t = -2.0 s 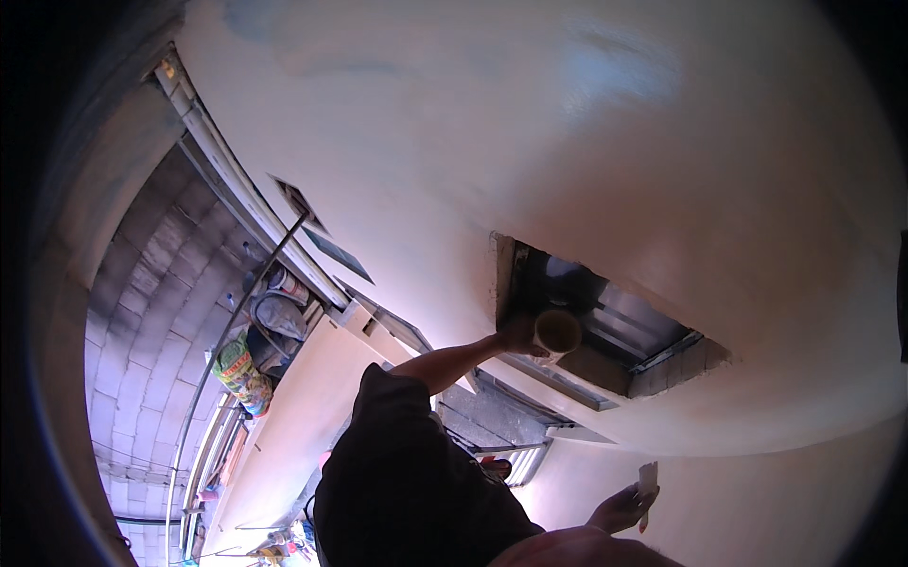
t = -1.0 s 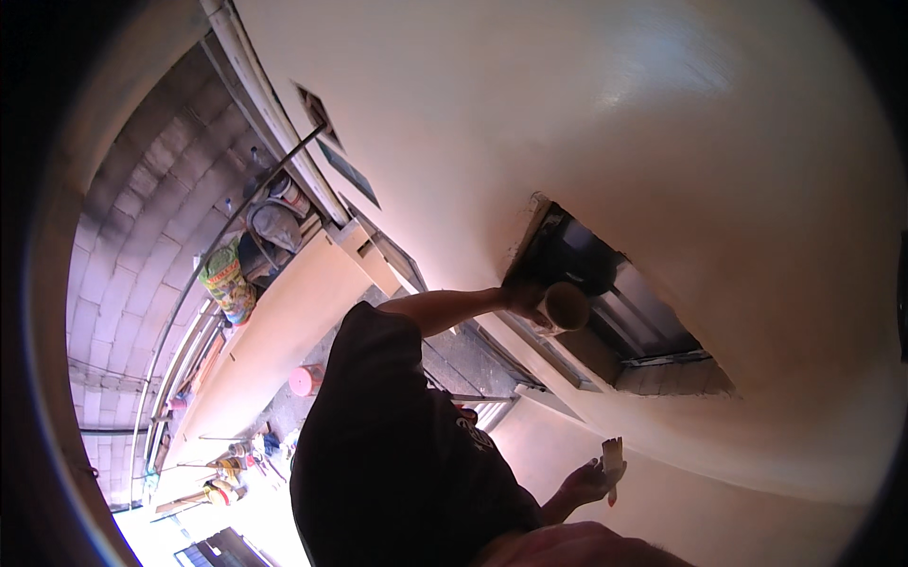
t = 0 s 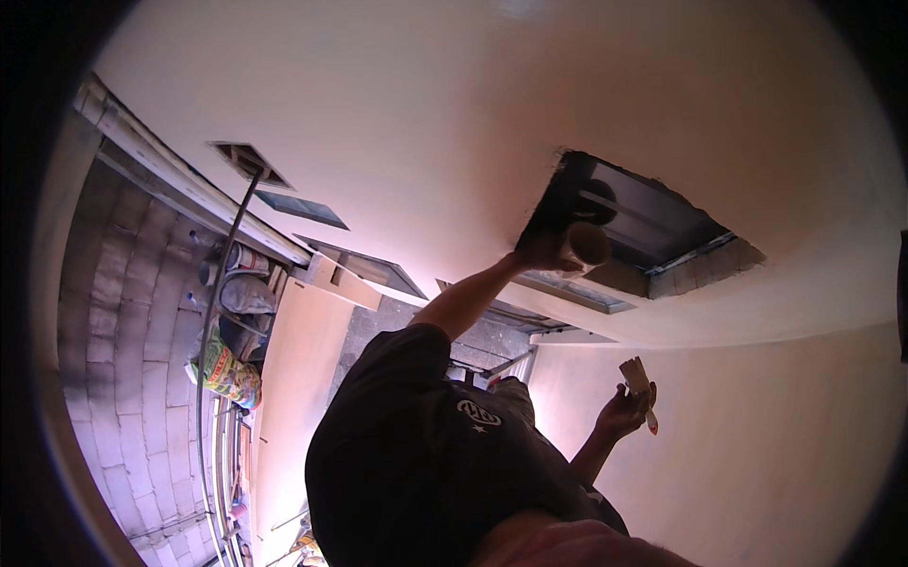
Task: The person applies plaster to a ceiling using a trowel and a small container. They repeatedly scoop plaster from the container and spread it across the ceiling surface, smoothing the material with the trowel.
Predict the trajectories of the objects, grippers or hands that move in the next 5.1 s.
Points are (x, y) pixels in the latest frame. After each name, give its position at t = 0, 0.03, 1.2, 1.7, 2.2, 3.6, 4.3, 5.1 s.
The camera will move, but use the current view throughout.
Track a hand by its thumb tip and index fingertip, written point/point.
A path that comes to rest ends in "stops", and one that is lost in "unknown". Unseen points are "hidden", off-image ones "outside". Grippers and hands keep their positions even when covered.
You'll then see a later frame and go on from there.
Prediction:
small beige plastic cup: (585, 247) (586, 246) (546, 260) (489, 236) (476, 210) (485, 209) (488, 204) (491, 203)
paintbrush with orange-tipped handle: (641, 390) (641, 393) (696, 352) (661, 305) (553, 204) (512, 193) (515, 226) (523, 226)
left hand: (581, 273)/(582, 230) (583, 274)/(583, 229) (543, 294)/(549, 248) (495, 277)/(487, 221) (491, 248)/(473, 182) (495, 241)/(482, 184) (498, 236)/(485, 178) (502, 233)/(490, 180)
right hand: (636, 392)/(649, 385) (633, 393)/(647, 386) (704, 362)/(706, 344) (669, 298)/(680, 289) (524, 218)/(546, 190) (491, 203)/(518, 188) (515, 237)/(517, 213) (515, 241)/(513, 214)

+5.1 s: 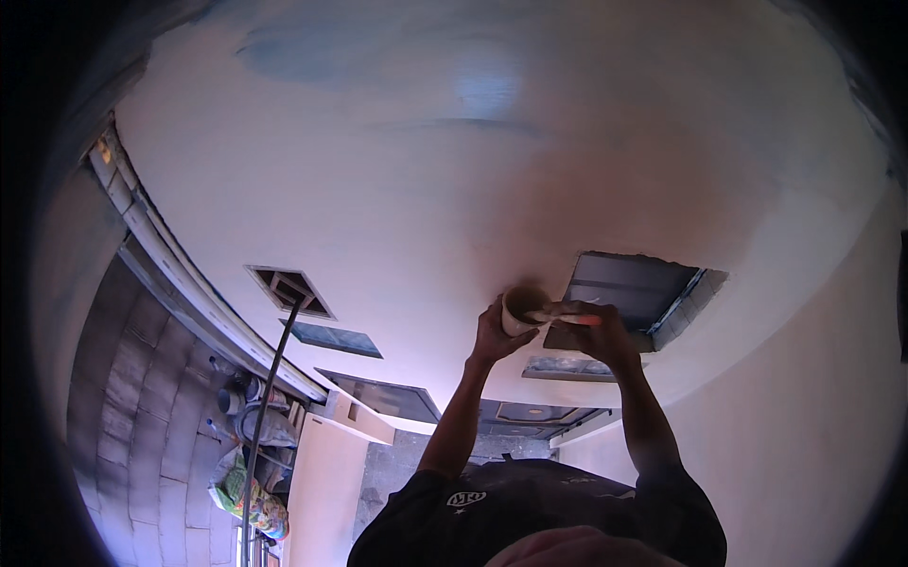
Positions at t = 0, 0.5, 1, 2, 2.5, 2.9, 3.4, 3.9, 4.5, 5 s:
paintbrush with orange-tipped handle: (559, 316) (558, 323) (563, 323) outside outside outside outside outside outside outside
right hand: (556, 329)/(551, 309) (560, 337)/(544, 318) (558, 331)/(552, 314) outside outside outside outside outside outside outside

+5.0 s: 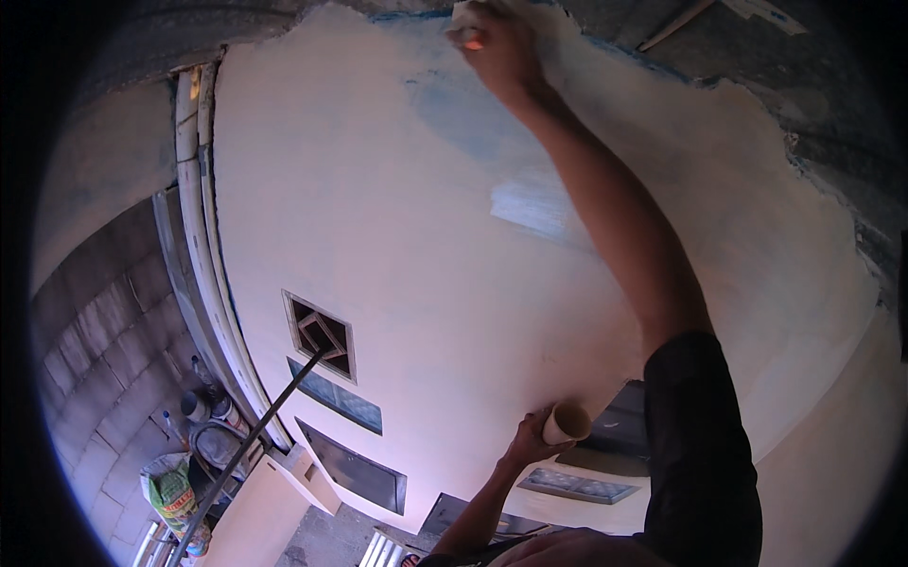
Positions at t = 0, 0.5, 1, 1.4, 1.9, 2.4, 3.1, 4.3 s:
paintbrush with orange-tipped handle: (468, 28) (719, 148) (396, 31) (710, 147) (417, 52) (452, 28) (806, 171) (746, 140)
right hand: (458, 26)/(465, 5) (699, 126)/(704, 117) (393, 44)/(399, 31) (694, 128)/(707, 111) (413, 46)/(427, 28) (453, 14)/outside (781, 153)/(786, 148) (736, 103)/(750, 113)

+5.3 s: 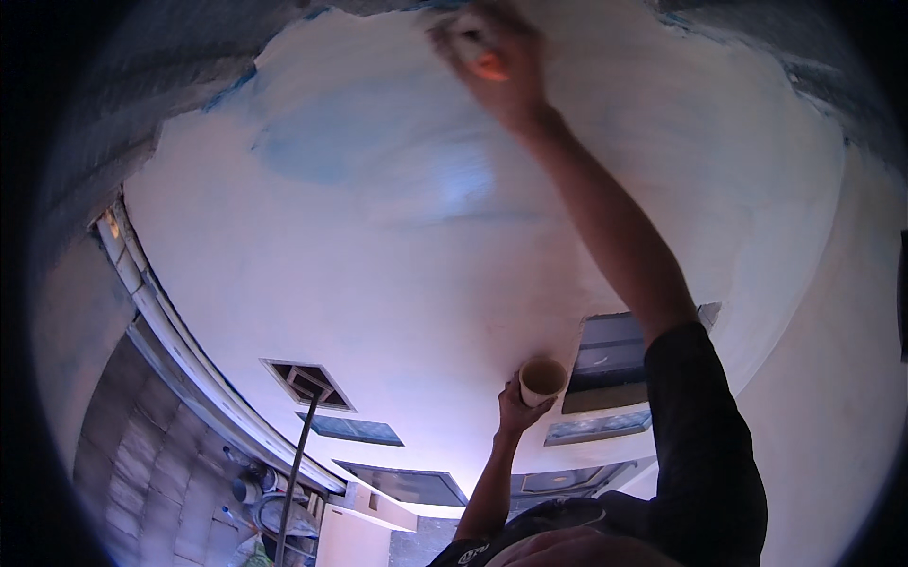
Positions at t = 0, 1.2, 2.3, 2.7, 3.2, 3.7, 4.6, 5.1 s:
small beige plastic cup: (541, 380) (544, 381) (542, 379) (546, 379) (538, 382) (547, 381) (545, 379) (559, 381)
paintbrush with orange-tipped handle: (475, 47) (550, 55) hidden hidden (248, 104) (589, 34) (541, 91) (458, 74)
right hand: (443, 23)/(454, 18) (554, 44)/(562, 25) (256, 62)/(261, 54) (345, 37)/(346, 25) (257, 95)/(262, 95) (530, 39)/(533, 22) (500, 88)/(495, 66) (411, 87)/(417, 73)

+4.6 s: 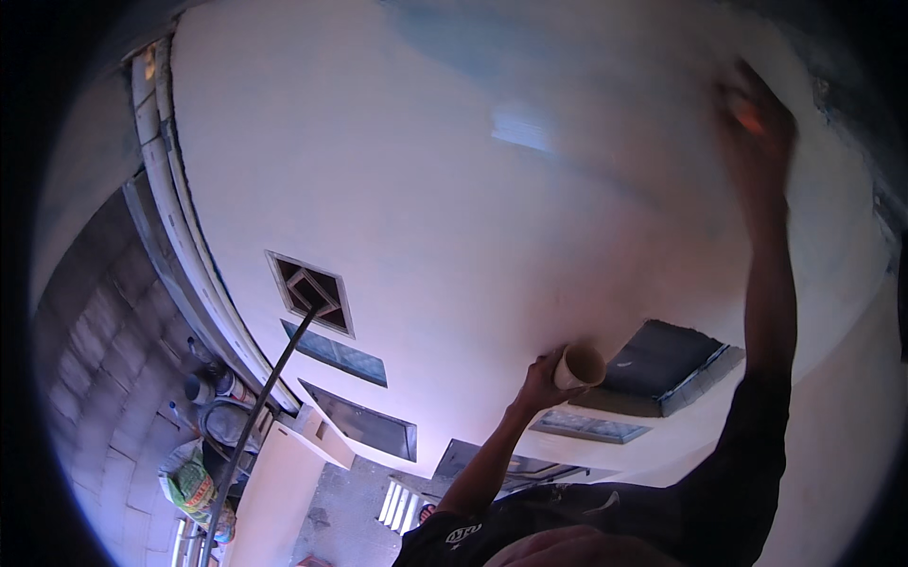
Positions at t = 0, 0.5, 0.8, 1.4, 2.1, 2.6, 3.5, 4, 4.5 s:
small beige plastic cup: (580, 367) (593, 373) (579, 368) (582, 367) (577, 366) (561, 384) (569, 375) (573, 370) (562, 370)
paintbrush with orange-tipped handle: (738, 106) (658, 43) (725, 121) (764, 150) (690, 141) (418, 150) (490, 139) (822, 344) (629, 484)
left hand: (588, 389)/(575, 344) (585, 391)/(574, 348) (584, 390)/(573, 347) (584, 388)/(571, 346) (586, 390)/(573, 347) (579, 393)/(570, 357) (582, 389)/(573, 354) (581, 391)/(569, 358) (572, 391)/(560, 361)
right hand: (703, 80)/(708, 60) (608, 26)/(617, 17) (695, 101)/(699, 73) (725, 121)/(727, 109) (652, 127)/(661, 117) (413, 153)/(409, 123) (485, 148)/(497, 120) (822, 340)/(825, 334) (636, 483)/(633, 480)

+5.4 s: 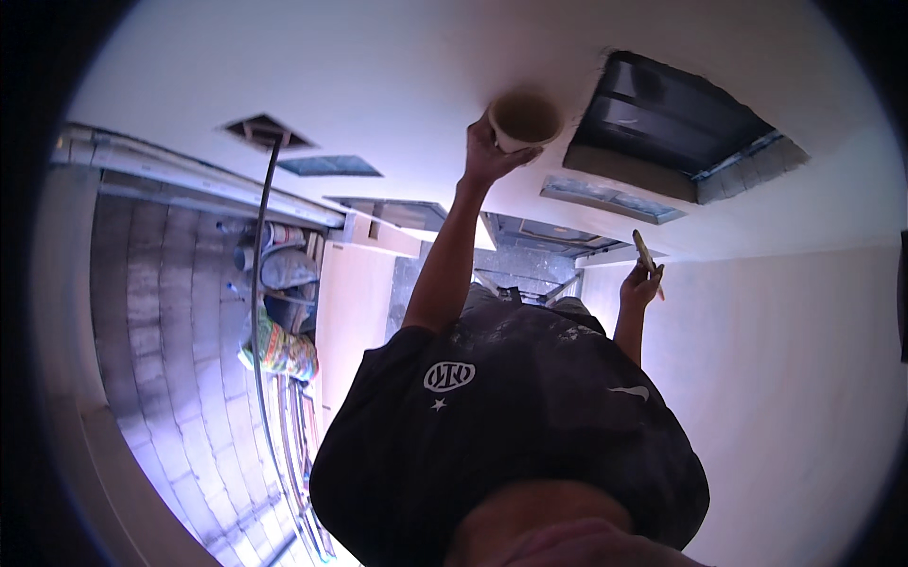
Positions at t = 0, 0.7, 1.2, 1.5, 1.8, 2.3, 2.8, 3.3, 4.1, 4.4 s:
small beige plastic cup: (524, 122) (510, 120) (488, 125) (487, 124) (490, 124) (500, 122) (506, 124) (523, 126) (583, 151) (617, 163)
paintbrush with orange-tipped handle: (647, 262) (615, 221) (627, 264) (653, 272) (655, 283) (671, 269) (665, 254) (709, 259) (731, 268) (722, 242)
left hand: (544, 148)/(521, 106) (527, 150)/(507, 114) (504, 145)/(464, 110) (505, 142)/(472, 106) (507, 140)/(474, 106) (517, 143)/(482, 102) (522, 146)/(497, 108) (539, 153)/(514, 111) (590, 186)/(582, 131) (615, 198)/(618, 144)
right hand: (662, 267)/(652, 260) (623, 198)/(614, 199) (648, 253)/(628, 256) (671, 271)/(657, 272) (667, 282)/(659, 277) (672, 270)/(675, 262) (659, 257)/(667, 246) (707, 263)/(717, 249) (737, 271)/(739, 261) (721, 241)/(727, 232)

